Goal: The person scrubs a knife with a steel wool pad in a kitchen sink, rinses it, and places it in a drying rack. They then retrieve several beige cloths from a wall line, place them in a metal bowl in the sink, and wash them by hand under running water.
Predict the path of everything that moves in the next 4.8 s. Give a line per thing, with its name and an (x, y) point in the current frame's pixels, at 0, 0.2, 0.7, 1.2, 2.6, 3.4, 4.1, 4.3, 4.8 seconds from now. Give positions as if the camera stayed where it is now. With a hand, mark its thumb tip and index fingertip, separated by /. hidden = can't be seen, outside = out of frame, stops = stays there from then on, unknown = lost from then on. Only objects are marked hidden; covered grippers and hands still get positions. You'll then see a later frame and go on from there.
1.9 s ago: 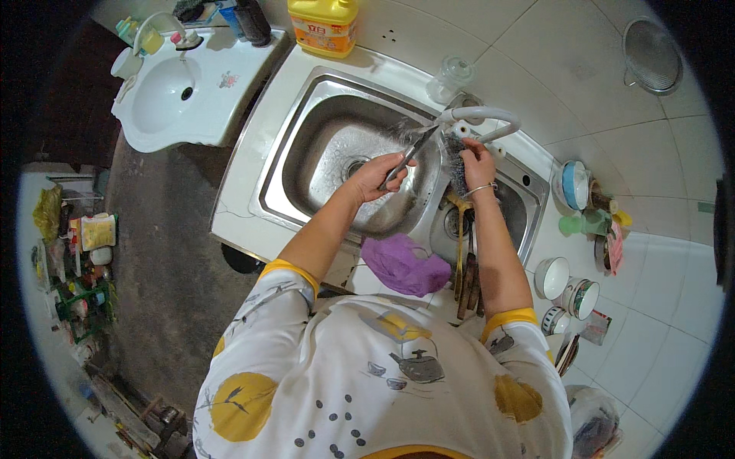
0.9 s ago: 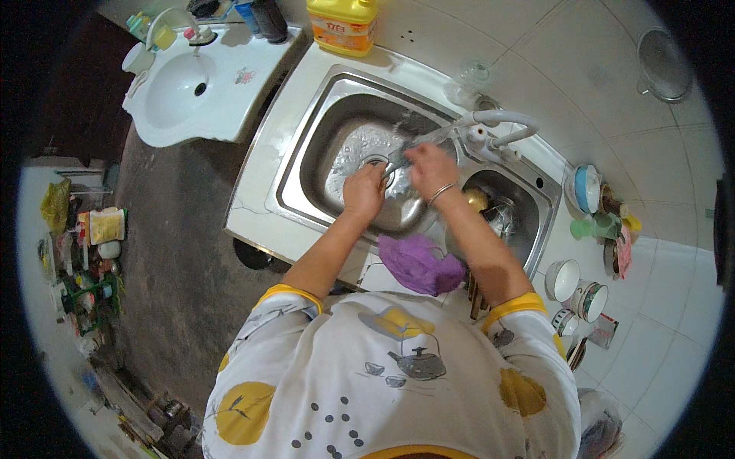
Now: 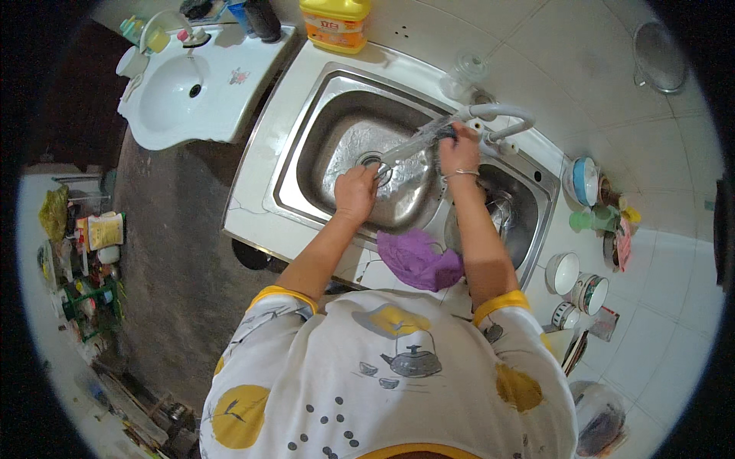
steel kitchen knife: (408, 147) (402, 143) (432, 142) (462, 125) (409, 147) (403, 150) (461, 121) (459, 123) (426, 128)
steel wool pad: (444, 138) (447, 157) (466, 160) (480, 152) (420, 124) (443, 137) (474, 134) (479, 135) (457, 135)
left hand: (376, 181)/(378, 167) (375, 180)/(372, 164) (407, 167)/(405, 153) (443, 146)/(432, 138) (397, 177)/(391, 178) (386, 187)/(383, 190) (443, 137)/(436, 145) (445, 141)/(433, 155) (405, 149)/(410, 152)
right hand: (450, 139)/(452, 127) (456, 140)/(458, 135) (460, 127)/(458, 133) (484, 118)/(489, 130) (421, 152)/(418, 140) (441, 141)/(442, 132) (485, 111)/(486, 113) (487, 112)/(486, 111) (456, 111)/(454, 117)

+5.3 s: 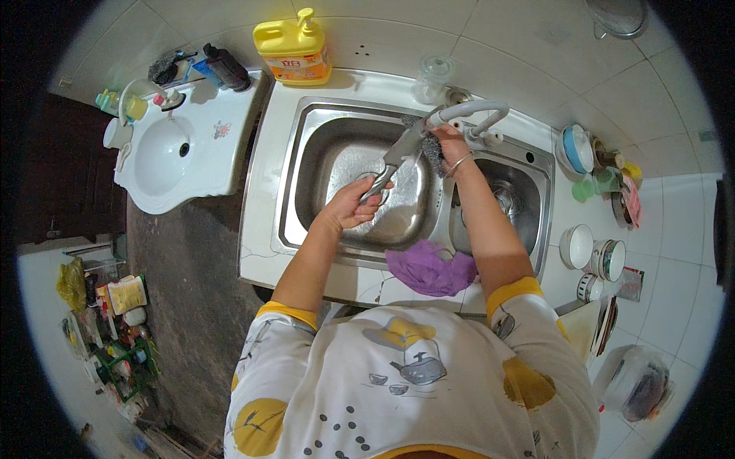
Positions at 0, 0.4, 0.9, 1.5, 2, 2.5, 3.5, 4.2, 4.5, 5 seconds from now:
steel kitchen knife: (399, 153) (379, 148) (391, 150) (419, 121) (414, 109) (363, 118) (412, 159) (430, 165) (417, 154) (401, 182)
steel wool pad: (433, 151) (433, 162) (436, 182) (466, 223) (463, 232) stops
left hand: (371, 173)/(387, 190) (357, 179)/(371, 197) (372, 183)/(388, 191) (408, 167)/(406, 158) (410, 144)/(417, 149) (404, 141)/(406, 136) (418, 162)/(424, 165) (393, 149)/(393, 152) (372, 147)/(377, 152) (356, 166)/(360, 167)
right hand: (430, 127)/(424, 126) (431, 142)/(436, 133) (435, 164)/(432, 155) (463, 191)/(462, 186) (438, 155)/(436, 154) (412, 145)/(405, 150) (473, 172)/(463, 175) (463, 139)/(462, 131) (449, 131)/(456, 117) (442, 201)/(437, 176)

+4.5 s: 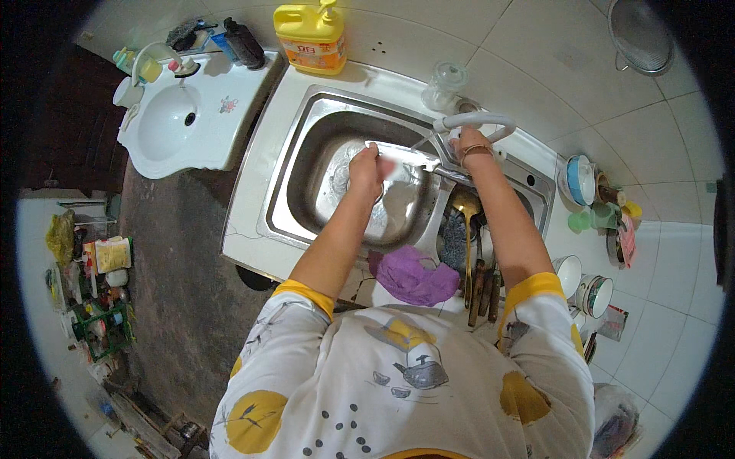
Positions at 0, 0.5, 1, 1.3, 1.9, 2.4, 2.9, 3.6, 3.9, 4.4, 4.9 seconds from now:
steel kitchen knife: (418, 160) (397, 185) (396, 162) (394, 186) (206, 316) (181, 430) (198, 450) outside outside outside outside
left hand: (374, 145)/(379, 151) (356, 161)/(359, 163) (330, 158)/(333, 152) (334, 161)/(326, 149) (185, 308)/(195, 312) (190, 434)/(194, 431) (211, 457)/(212, 454) outside outside outside outside
right hand: (455, 142)/(464, 129) (435, 210)/(434, 185) (425, 192)/(426, 199) (420, 197)/(423, 211) (261, 319)/(237, 303) (154, 332)/(148, 321) (177, 417)/(179, 416) outside outside outside outside

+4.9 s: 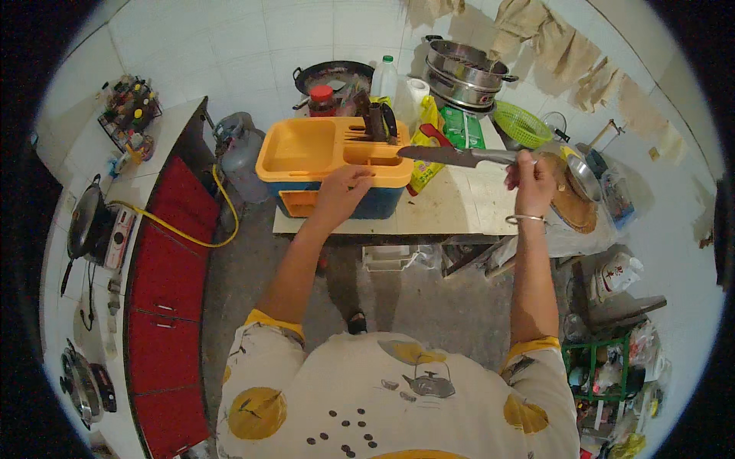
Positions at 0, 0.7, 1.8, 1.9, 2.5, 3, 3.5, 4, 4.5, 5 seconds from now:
steel kitchen knife: (457, 156) (434, 91) (397, 115) stops
left hand: (367, 182)/(363, 173) (367, 109)/(355, 100) (340, 133)/(336, 129) (341, 139)/(338, 135) (346, 146)/(343, 143) (349, 149)/(346, 143) (332, 153)/(327, 139) (335, 179)/(328, 167) (293, 197)/(285, 180) (297, 200)/(289, 176)
right hand: (520, 155)/(514, 158) (443, 70)/(450, 78) (390, 115)/(392, 113) (393, 113)/(393, 111) (397, 115)/(395, 113) (404, 126)/(401, 109) (407, 173)/(398, 165) (418, 159)/(415, 155) (395, 162)/(391, 150) (394, 161)/(393, 148)

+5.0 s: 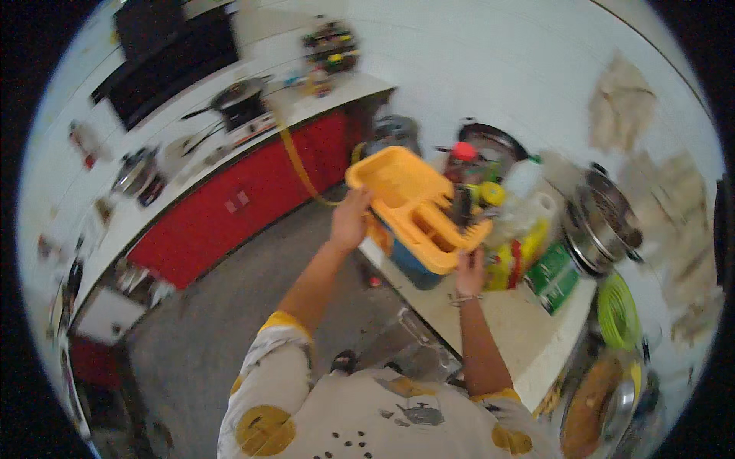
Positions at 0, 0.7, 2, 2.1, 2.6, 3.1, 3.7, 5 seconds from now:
orange and blue drying rack: (416, 212) (416, 210) (399, 200) stops
frayed beige cloth: (666, 189) (666, 189) (666, 189) (666, 189) (666, 189) (674, 215) (660, 215) (611, 243)
left hand: (366, 215)/(373, 193) (366, 224)/(371, 192) (624, 239)/(632, 208) (626, 205)/(625, 174) (659, 161)/(653, 140) (651, 194)/(648, 192) (628, 180)/(627, 180) (648, 204)/(654, 212)
right hand: (466, 251)/(477, 241) (460, 247)/(473, 243) (634, 340)/(640, 328) (643, 337)/(648, 325) (655, 320)/(656, 313) (692, 238)/(693, 244) (674, 274)/(665, 293) (671, 303)/(665, 302)

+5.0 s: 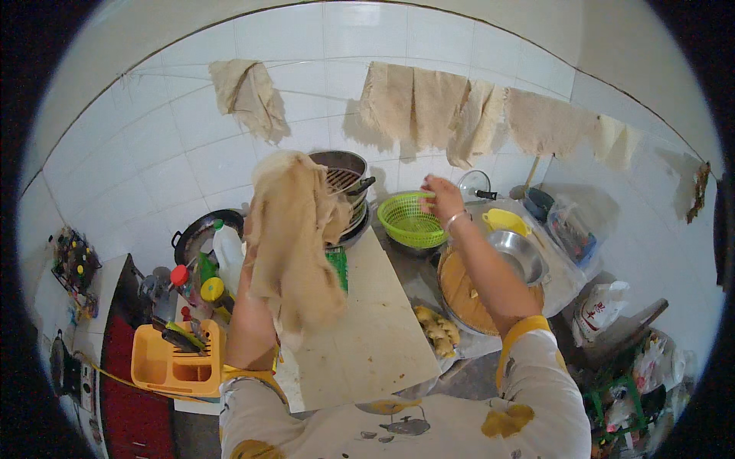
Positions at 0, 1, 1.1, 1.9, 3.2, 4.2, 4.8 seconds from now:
frayed beige cloth: (296, 235) (360, 200) (360, 203) (399, 232) (446, 237) (535, 254) (581, 240)
frayed beige cloth: (413, 104) (420, 127) (439, 124) (500, 234) (552, 329) hidden hidden
cream beige cloth: (477, 123) (477, 123) (477, 123) (480, 134) (495, 203) hidden hidden
wide pinkish-beige cloth: (549, 124) (549, 124) (549, 124) (549, 124) (549, 124) (537, 123) (560, 153)
left hand: (269, 184)/(292, 173) (330, 167)/(349, 162) (333, 169)/(356, 164) (369, 183)/(381, 183) (420, 188)/(429, 187) (530, 228)/(518, 208) (558, 223)/(569, 212)
right hand: (427, 179)/(423, 182) (434, 170)/(440, 179) (439, 178)/(446, 186) (483, 157)/(491, 148) (526, 279)/(531, 282) (572, 157)/(564, 166) (569, 200)/(570, 207)

